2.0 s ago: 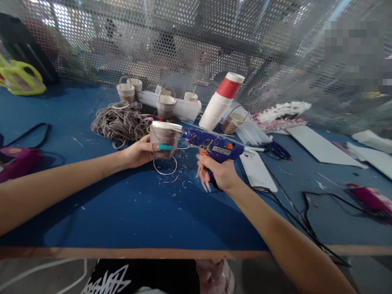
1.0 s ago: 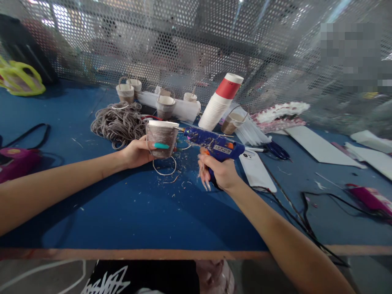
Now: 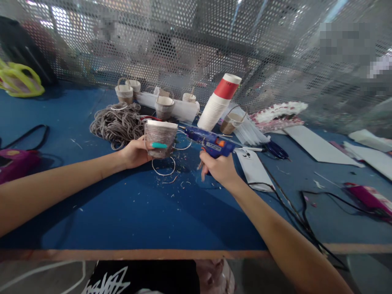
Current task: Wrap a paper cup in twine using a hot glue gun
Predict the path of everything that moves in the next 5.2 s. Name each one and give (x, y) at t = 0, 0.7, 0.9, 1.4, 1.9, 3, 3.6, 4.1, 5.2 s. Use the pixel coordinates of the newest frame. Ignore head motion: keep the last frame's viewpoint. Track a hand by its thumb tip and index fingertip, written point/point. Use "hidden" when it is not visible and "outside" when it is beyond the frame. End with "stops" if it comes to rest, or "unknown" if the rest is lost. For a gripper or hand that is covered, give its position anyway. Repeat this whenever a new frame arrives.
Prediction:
blue hot glue gun: (211, 143) (199, 146) stops
left hand: (155, 147)/(167, 135) (168, 151)/(162, 129) (168, 154)/(165, 129) (169, 155)/(165, 129) (170, 152)/(164, 130) (170, 152)/(164, 134) (169, 150)/(164, 135) (168, 148)/(163, 138) (163, 144)/(164, 141)
right hand: (198, 152)/(205, 159) (184, 158)/(198, 142) (190, 154)/(202, 149) (184, 159)/(180, 141) (186, 157)/(180, 144) (185, 161)/(182, 142) (186, 162)/(183, 144) (188, 162)/(185, 149) (186, 162)/(180, 144)

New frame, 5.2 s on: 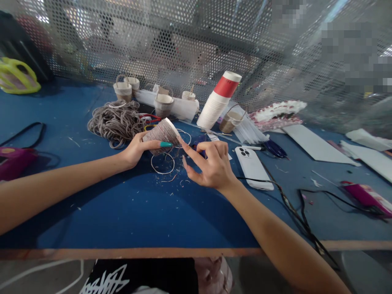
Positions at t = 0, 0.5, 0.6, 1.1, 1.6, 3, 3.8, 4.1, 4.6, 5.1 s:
twine-wrapped paper cup: (162, 136) (161, 136) (161, 136) (162, 135) (160, 132) (158, 131) (164, 136) (175, 151) (167, 140) (160, 135)
left hand: (162, 142)/(163, 139) (161, 140)/(163, 140) (161, 139)/(164, 139) (159, 137)/(165, 136) (153, 131)/(162, 135) (148, 126)/(157, 128) (155, 130)/(168, 133) (163, 144)/(177, 147) (169, 153)/(165, 131) (153, 140)/(161, 130)
right hand: (186, 161)/(180, 142) (183, 160)/(181, 138) (184, 160)/(181, 140) (186, 162)/(184, 143) (184, 161)/(185, 153) (183, 159)/(177, 138) (183, 163)/(202, 141) (173, 170)/(196, 130) (173, 169)/(199, 128) (199, 152)/(205, 142)

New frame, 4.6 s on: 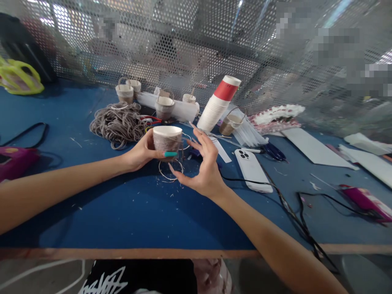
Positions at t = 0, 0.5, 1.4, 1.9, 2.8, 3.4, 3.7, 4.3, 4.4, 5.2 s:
twine-wrapped paper cup: (167, 142) (161, 137) (167, 140) (168, 141) (168, 141) (167, 140) (166, 139) (164, 138) stops
blue hot glue gun: (196, 152) (205, 147) (221, 135) (214, 143) (213, 143) (214, 142) (214, 142) (215, 141) stops
left hand: (170, 155)/(166, 133) (154, 142)/(161, 132) (167, 149)/(167, 133) (168, 150)/(167, 133) (166, 149)/(168, 134) (166, 154)/(169, 136) (164, 153)/(169, 137) (162, 151)/(168, 139) (161, 150)/(168, 138) (159, 147)/(166, 137)
right hand: (173, 171)/(199, 131) (199, 154)/(205, 144) (213, 140)/(205, 149) (194, 149)/(203, 164) (195, 149)/(210, 168) (196, 150)/(210, 168) (196, 149)/(211, 169) (198, 149)/(211, 168) (199, 149)/(211, 168) (203, 150)/(211, 164)

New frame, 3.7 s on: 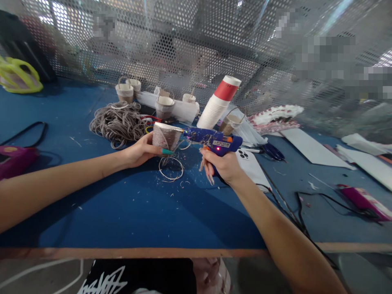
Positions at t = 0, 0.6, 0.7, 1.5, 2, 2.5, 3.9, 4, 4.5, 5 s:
blue hot glue gun: (214, 142) (216, 141) (216, 141) (217, 139) (215, 139) (215, 139) (200, 161) stops
left hand: (165, 152)/(169, 137) (162, 150)/(168, 138) (162, 150)/(168, 138) (159, 147)/(166, 137) (158, 147)/(167, 137) (157, 147)/(167, 138) (170, 154)/(164, 135) (170, 153)/(165, 135) (167, 142)/(170, 130) (162, 134)/(167, 129)
right hand: (197, 149)/(211, 169) (199, 149)/(211, 168) (199, 149)/(212, 167) (204, 150)/(212, 164) (204, 150)/(212, 162) (204, 151)/(212, 163) (183, 162)/(187, 151) (183, 160)/(187, 150) (188, 154)/(190, 150) (186, 164)/(196, 163)

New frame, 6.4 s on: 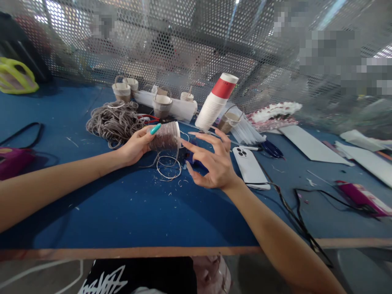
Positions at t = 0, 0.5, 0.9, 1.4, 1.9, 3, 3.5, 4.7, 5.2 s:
twine-wrapped paper cup: (165, 136) (164, 137) (162, 136) (162, 136) (161, 134) (160, 137) (158, 133) (157, 133) (170, 143)
left hand: (158, 130)/(162, 128) (158, 129)/(163, 128) (156, 127)/(162, 126) (156, 124)/(163, 124) (154, 120)/(162, 124) (156, 123)/(158, 130) (153, 119)/(159, 127) (154, 121)/(158, 129) (165, 131)/(174, 144)
right hand: (190, 162)/(190, 163) (190, 161)/(191, 156) (188, 162)/(190, 163) (189, 164)/(191, 166) (186, 166)/(191, 168) (186, 169)/(187, 169) (187, 169)/(188, 171) (186, 169)/(186, 166) (182, 163)/(183, 136)

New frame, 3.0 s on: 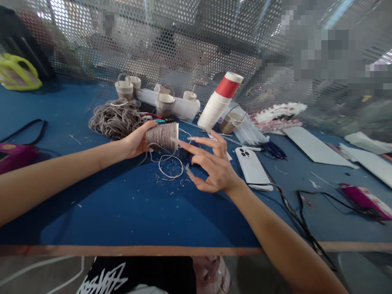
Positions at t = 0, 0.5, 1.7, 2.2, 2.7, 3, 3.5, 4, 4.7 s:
twine-wrapped paper cup: (163, 136) (160, 132) (160, 132) (172, 142) (174, 148) (168, 147) (165, 137) (160, 137) (164, 140)
blue hot glue gun: (194, 157) (194, 157) (194, 157) (194, 157) (194, 157) (194, 157) (194, 157) (196, 158) (215, 143)
left hand: (159, 122)/(160, 129) (156, 118)/(161, 126) (157, 119)/(161, 128) (168, 130)/(177, 143) (172, 153)/(176, 136) (171, 154)/(176, 138) (164, 140)/(166, 129) (168, 144)/(167, 130) (173, 150)/(170, 133)
right hand: (189, 168)/(190, 169) (190, 168)/(190, 171) (189, 169)/(188, 166) (185, 162)/(187, 135) (190, 156)/(192, 132) (183, 160)/(188, 135) (202, 151)/(200, 144) (202, 168)/(202, 157) (200, 149)/(203, 161)

